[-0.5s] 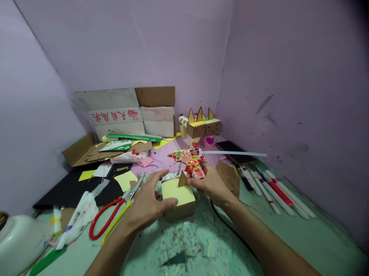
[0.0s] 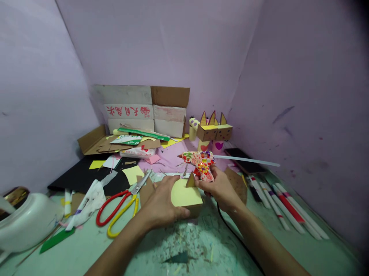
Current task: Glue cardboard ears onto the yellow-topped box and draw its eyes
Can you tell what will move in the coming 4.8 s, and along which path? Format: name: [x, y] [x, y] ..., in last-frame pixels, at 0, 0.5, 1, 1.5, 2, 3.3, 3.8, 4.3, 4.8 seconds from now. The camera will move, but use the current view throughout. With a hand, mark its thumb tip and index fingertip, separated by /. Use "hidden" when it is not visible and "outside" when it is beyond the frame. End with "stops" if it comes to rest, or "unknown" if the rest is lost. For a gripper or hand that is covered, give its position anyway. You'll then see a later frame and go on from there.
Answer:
floral-patterned hot glue gun: [200, 162] [200, 161] [203, 161] [209, 164] [210, 164] [209, 172] stops
left hand: [190, 213]/[182, 178] [181, 187]/[182, 177] [187, 179]/[190, 183] [187, 178]/[190, 182] [186, 178]/[189, 183] stops
right hand: [194, 179]/[199, 171] [194, 179]/[198, 170] [198, 181]/[201, 166] [202, 186]/[205, 173] [202, 181]/[205, 169] [199, 194]/[204, 177] stops

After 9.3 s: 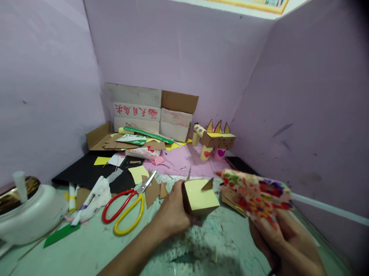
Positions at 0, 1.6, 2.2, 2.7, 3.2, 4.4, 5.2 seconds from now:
floral-patterned hot glue gun: [258, 194] [230, 204] [231, 204] [242, 159] [230, 166] [217, 172] [216, 172]
triangular cardboard ear: [208, 185] hidden hidden [200, 180] stops
triangular cardboard ear: [163, 191] [163, 191] [163, 191] [163, 191] [164, 189] [184, 182] [184, 183]
left hand: [205, 224]/[191, 186] [195, 211]/[191, 183] [192, 210]/[190, 183] [182, 211]/[180, 179] [165, 187]/[162, 194] [185, 180]/[184, 184] [183, 182]/[184, 186]
right hand: [253, 205]/[256, 224] [235, 227]/[221, 209] [233, 226]/[222, 206] [241, 175]/[242, 184] [215, 179]/[215, 179] [207, 195]/[204, 178] [206, 194]/[203, 178]

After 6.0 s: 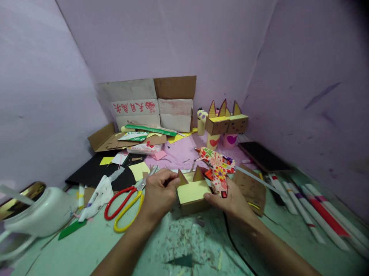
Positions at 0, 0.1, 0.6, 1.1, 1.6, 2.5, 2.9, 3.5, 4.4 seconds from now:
floral-patterned hot glue gun: [217, 165] [217, 165] [217, 165] [216, 168] [239, 166] [206, 180] [200, 174] [189, 179] [189, 179]
left hand: [177, 179]/[179, 184] [177, 179]/[180, 185] [178, 177]/[179, 179] [181, 215]/[171, 170] [180, 216]/[178, 171] [181, 215]/[178, 172] [182, 214]/[177, 172] [183, 215]/[178, 171] [171, 170]/[171, 163]
right hand: [204, 193]/[204, 173] [204, 192]/[204, 173] [204, 192]/[204, 173] [201, 193]/[200, 171] [212, 179]/[214, 175] [204, 185]/[205, 178] [200, 178]/[202, 181] [204, 185]/[205, 159] [209, 157]/[207, 158]

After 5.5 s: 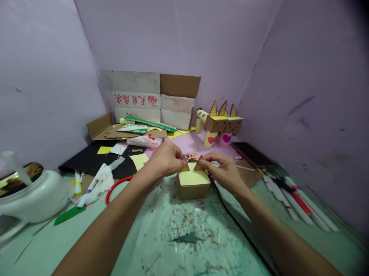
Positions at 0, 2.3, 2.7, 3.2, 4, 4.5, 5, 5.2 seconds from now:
yellow-topped cardboard box: [193, 183] [193, 183] [193, 183] [193, 183] [193, 178] [190, 175] [184, 170] [187, 172]
triangular cardboard ear: [199, 165] [199, 165] [199, 165] [199, 165] [197, 153] [192, 151] [183, 148] [187, 149]
triangular cardboard ear: [184, 166] [184, 166] [184, 166] [184, 166] [181, 155] [177, 153] [170, 150] [173, 152]
right hand: [200, 161]/[201, 166] [219, 152]/[211, 149] [209, 155]/[204, 151] [201, 162]/[197, 157] [205, 182]/[202, 150] [206, 168]/[208, 151] [192, 212]/[191, 209] [190, 188]/[187, 184]

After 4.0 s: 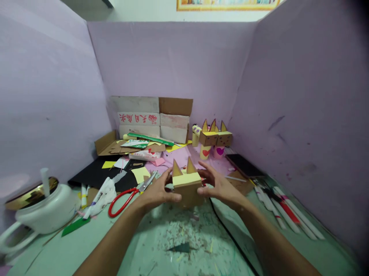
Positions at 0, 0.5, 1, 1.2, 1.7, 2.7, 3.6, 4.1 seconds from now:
yellow-topped cardboard box: [187, 189] [184, 186] [179, 182] [181, 183] [182, 180] [161, 166] [157, 163] [160, 166]
triangular cardboard ear: [190, 166] [185, 165] [178, 162] [181, 163] [180, 160] [158, 151] [154, 147] [159, 149]
triangular cardboard ear: [176, 169] [172, 167] [166, 164] [169, 166] [168, 163] [146, 156] [143, 152] [148, 152]
right hand: [196, 192]/[195, 164] [196, 179]/[199, 165] [183, 218]/[182, 215] [183, 198]/[180, 194] [188, 199]/[186, 204] outside/[149, 263] [164, 240]/[167, 212] [221, 174]/[215, 175]

